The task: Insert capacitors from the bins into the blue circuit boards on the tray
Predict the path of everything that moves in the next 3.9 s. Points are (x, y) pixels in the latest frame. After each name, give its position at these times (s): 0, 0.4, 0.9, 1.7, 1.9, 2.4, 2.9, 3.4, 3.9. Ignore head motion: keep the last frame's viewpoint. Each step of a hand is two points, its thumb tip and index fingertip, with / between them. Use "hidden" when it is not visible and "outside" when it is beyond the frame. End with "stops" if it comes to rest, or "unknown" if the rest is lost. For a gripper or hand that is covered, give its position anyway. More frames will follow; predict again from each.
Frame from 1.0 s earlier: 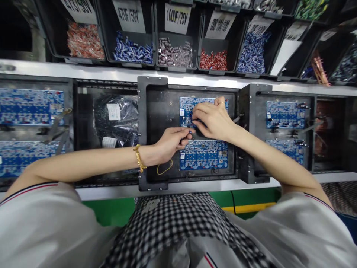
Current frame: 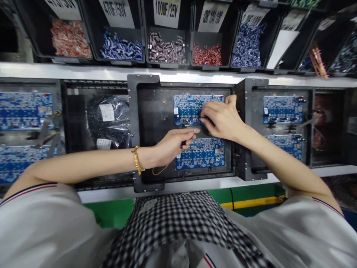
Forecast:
handful of blue capacitors: (185, 142) (188, 138) (189, 139) (194, 143) (190, 149) (176, 166) (177, 158) (183, 168) (185, 161)
left hand: (195, 134)/(202, 133) (193, 129)/(200, 134) (196, 123)/(201, 135) (203, 131)/(204, 144) (198, 132)/(199, 149) (183, 152)/(189, 160) (181, 150)/(187, 155) (191, 153)/(192, 165) (193, 150)/(198, 156)
right hand: (203, 119)/(202, 119) (203, 118)/(202, 119) (200, 127)/(201, 126) (216, 118)/(215, 119) (215, 118)/(214, 119) (197, 161)/(198, 160) (189, 163)/(193, 162) (193, 161)/(194, 157) (204, 162)/(204, 162)

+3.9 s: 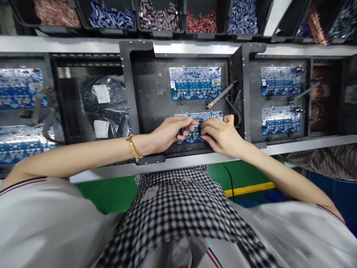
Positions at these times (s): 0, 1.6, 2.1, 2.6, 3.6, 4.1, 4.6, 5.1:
left hand: (192, 120)/(197, 125) (165, 15)/(169, 45) unknown
right hand: (203, 135)/(204, 136) (219, 134)/(218, 135) (217, 134)/(218, 134) (217, 133)/(218, 135) (216, 113)/(217, 115) (215, 114)/(215, 116) (223, 113)/(219, 116) (220, 113)/(219, 115)

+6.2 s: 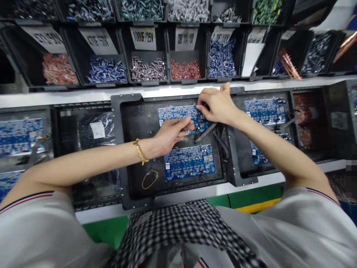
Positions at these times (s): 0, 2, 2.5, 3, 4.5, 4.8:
small bunch of dark capacitors: hidden hidden hidden (195, 114) (188, 127) (189, 131)
right hand: (199, 106)/(200, 108) (223, 61)/(219, 62) (223, 51)/(219, 51) (205, 105)/(198, 106) (205, 103)/(203, 108) (202, 112)/(199, 115)

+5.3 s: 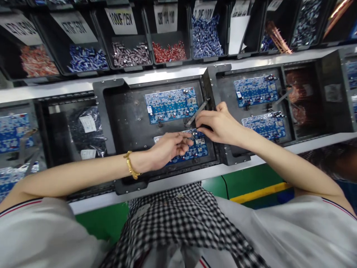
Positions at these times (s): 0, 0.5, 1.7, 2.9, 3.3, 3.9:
few dark capacitors: hidden hidden hidden hidden outside (173, 114)
left hand: (185, 137)/(193, 137) (189, 134)/(195, 135) (188, 127)/(192, 140) unknown
right hand: (202, 126)/(199, 129) (201, 126)/(199, 131) (199, 126)/(199, 129) (188, 84)/(189, 88) (187, 85)/(189, 88) (183, 99)/(184, 102)

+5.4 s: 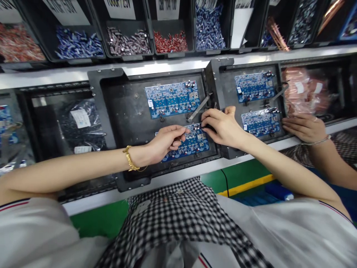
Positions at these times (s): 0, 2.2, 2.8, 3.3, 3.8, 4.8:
black tray with two blue boards and rubber band: (157, 124) (157, 124) (157, 124) (157, 124) (157, 124) (174, 124)
black tray with two blue boards: (12, 147) (12, 147) (12, 147) (12, 147) (12, 147) (39, 154)
bunch of dark green capacitors: hidden outside (189, 111) (193, 113) (190, 111) hidden
left hand: (186, 129)/(190, 134) outside (194, 104)/(203, 103) (200, 100)/(204, 105) (193, 99)/(196, 102) (107, 171)/(95, 186)
right hand: (206, 128)/(204, 128) (160, 153)/(168, 152) (210, 85)/(208, 88) (211, 82)/(211, 85) (205, 90)/(204, 93) (221, 124)/(219, 126)

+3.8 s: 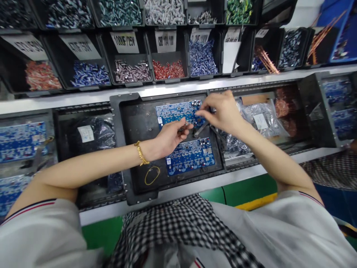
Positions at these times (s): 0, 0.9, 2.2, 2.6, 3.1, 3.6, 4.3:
black tray with two blue boards and rubber band: (168, 144) (170, 141) (217, 130) (244, 127) stops
black tray with two blue boards: (25, 165) (45, 170) (123, 149) (152, 147) stops
bunch of dark green capacitors: (183, 130) hidden hidden hidden (167, 130) (167, 132) (172, 128)
left hand: (187, 119)/(189, 123) (103, 187)/(91, 202) (63, 179)/(66, 168) (137, 141)/(140, 147) (172, 118)/(177, 125) (173, 123)/(176, 127) (177, 113)/(181, 124)
right hand: (197, 111)/(198, 113) (215, 142)/(213, 143) (243, 133)/(239, 131) (189, 131)/(184, 123) (181, 116)/(179, 118) (191, 106)/(189, 109) (196, 106)/(194, 108)

